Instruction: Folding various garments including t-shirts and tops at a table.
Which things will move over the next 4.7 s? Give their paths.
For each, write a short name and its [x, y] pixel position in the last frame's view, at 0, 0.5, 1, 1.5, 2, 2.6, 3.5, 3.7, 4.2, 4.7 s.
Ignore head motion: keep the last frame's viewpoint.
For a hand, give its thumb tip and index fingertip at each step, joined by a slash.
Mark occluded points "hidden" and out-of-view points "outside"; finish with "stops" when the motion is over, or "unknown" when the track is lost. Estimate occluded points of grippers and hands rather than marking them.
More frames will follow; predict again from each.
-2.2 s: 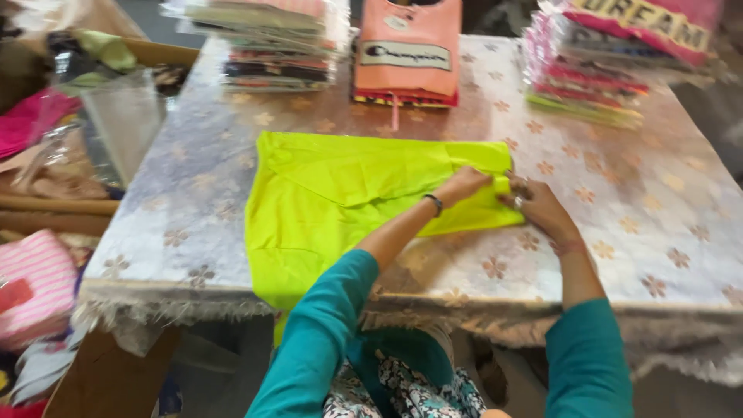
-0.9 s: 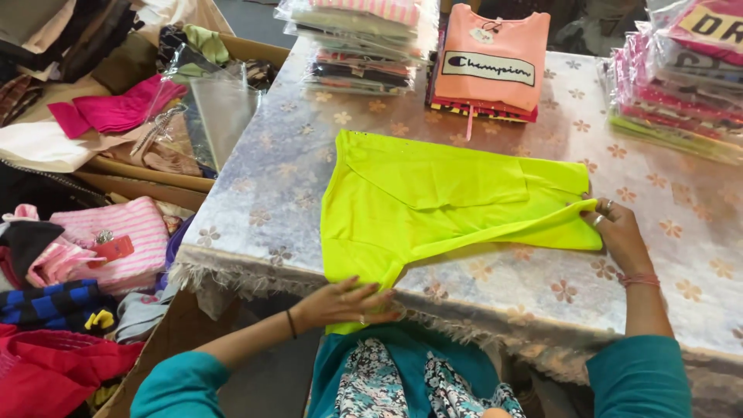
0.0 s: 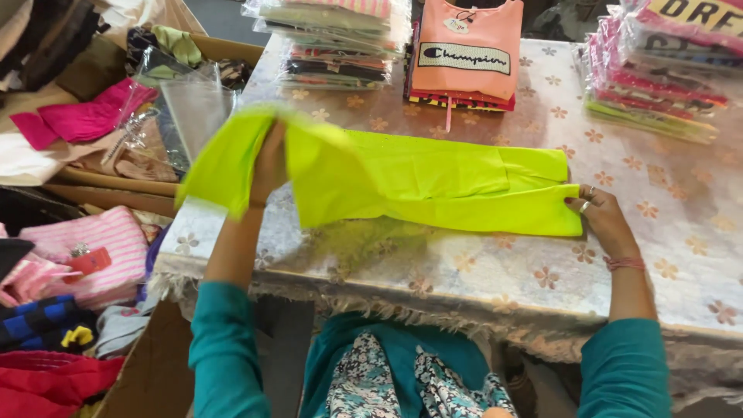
neon yellow-green shirt: [412, 183] [430, 182] [423, 186] [421, 191] [428, 190] [433, 186] [419, 203] [425, 199] [434, 202] [434, 199]
left hand: [304, 125]/[326, 130] [319, 190]/[309, 195] [311, 193]/[304, 175] [324, 200]/[313, 172] [408, 192]/[397, 160] [342, 129]/[331, 121] [376, 147]/[364, 146] [366, 137]/[353, 136] [366, 163]/[361, 152] [353, 148]/[347, 143]
right hand: [569, 203]/[562, 197] [565, 193]/[564, 197] [569, 226]/[568, 216] [560, 221]/[579, 214] [434, 195]/[437, 163] [436, 193]/[438, 165] [356, 174]/[347, 121] [398, 163]/[398, 130] [457, 124]/[462, 114] [451, 135]/[457, 125]

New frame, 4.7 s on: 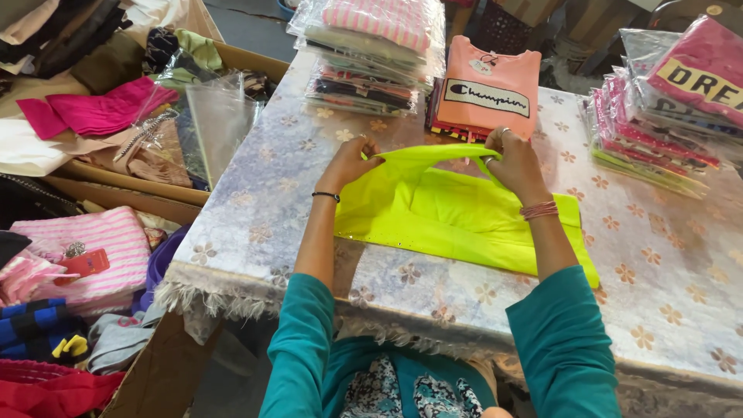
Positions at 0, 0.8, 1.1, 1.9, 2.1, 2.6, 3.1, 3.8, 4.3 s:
left hand: [382, 161]/[375, 155] [351, 195]/[353, 188] [349, 199]/[349, 197] [454, 212]/[447, 178] [454, 206]/[438, 172] [417, 178]/[397, 152] [395, 166]/[372, 143] [394, 159]/[363, 137] [394, 161]/[365, 139]
right hand: [483, 159]/[489, 150] [521, 244]/[514, 233] [541, 253]/[525, 245] [502, 208]/[514, 196] [512, 218]/[522, 212] [459, 226]/[464, 193] [483, 210]/[494, 183] [531, 195]/[549, 182] [531, 197]/[549, 183]

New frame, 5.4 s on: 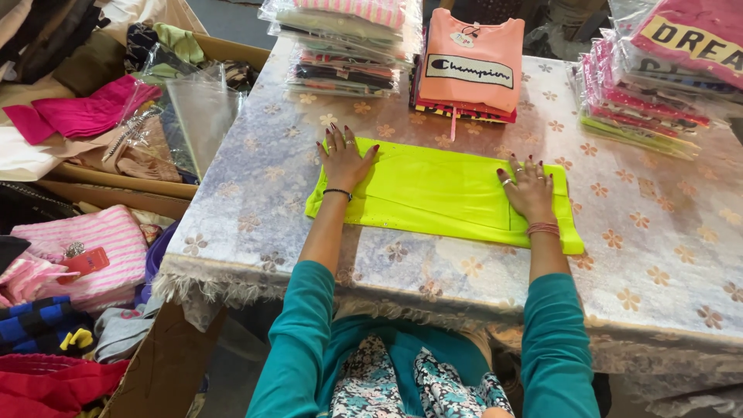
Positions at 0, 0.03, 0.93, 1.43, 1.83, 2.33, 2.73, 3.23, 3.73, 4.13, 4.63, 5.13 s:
neon yellow-green shirt: [441, 194] [441, 194] [441, 193] [437, 192] [435, 192] [440, 190] [440, 192] [431, 189] [398, 182] stops
right hand: [499, 172]/[513, 155] [501, 172]/[515, 155] [549, 172]/[571, 163] [563, 182]/[574, 206] [550, 184]/[569, 202] [556, 186]/[566, 193] [562, 179]/[575, 184] [536, 138]/[543, 136] [410, 134]/[410, 134] [362, 233]/[363, 203] [357, 213]/[350, 201] [354, 209]/[355, 204]

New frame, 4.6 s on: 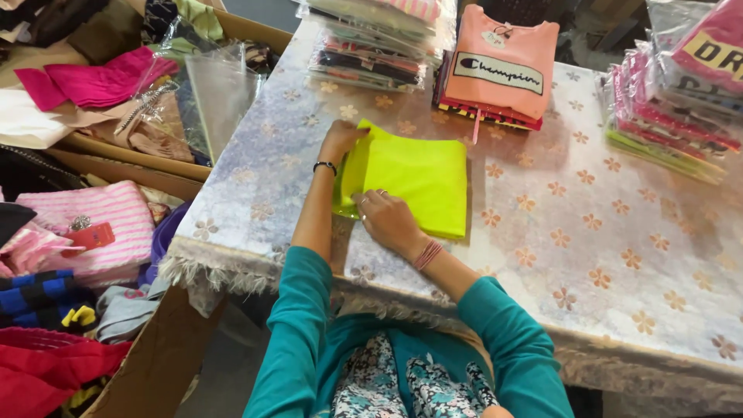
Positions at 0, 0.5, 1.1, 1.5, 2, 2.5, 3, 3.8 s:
neon yellow-green shirt: [406, 183] [402, 182] [395, 178] [397, 175] [408, 177] [410, 178] [404, 178] [434, 160]
left hand: [368, 130]/[362, 138] [363, 122]/[355, 120] [397, 151]/[380, 124] [394, 147]/[371, 120] [362, 131]/[336, 113] [359, 129]/[348, 111] [343, 135]/[356, 116] [382, 119]/[381, 105]
right hand: [361, 212]/[355, 198] [359, 208]/[361, 202] [414, 176]/[436, 149] [388, 199]/[397, 163] [360, 217]/[360, 188] [366, 209]/[360, 193] [366, 209]/[357, 192] [510, 146]/[505, 149]

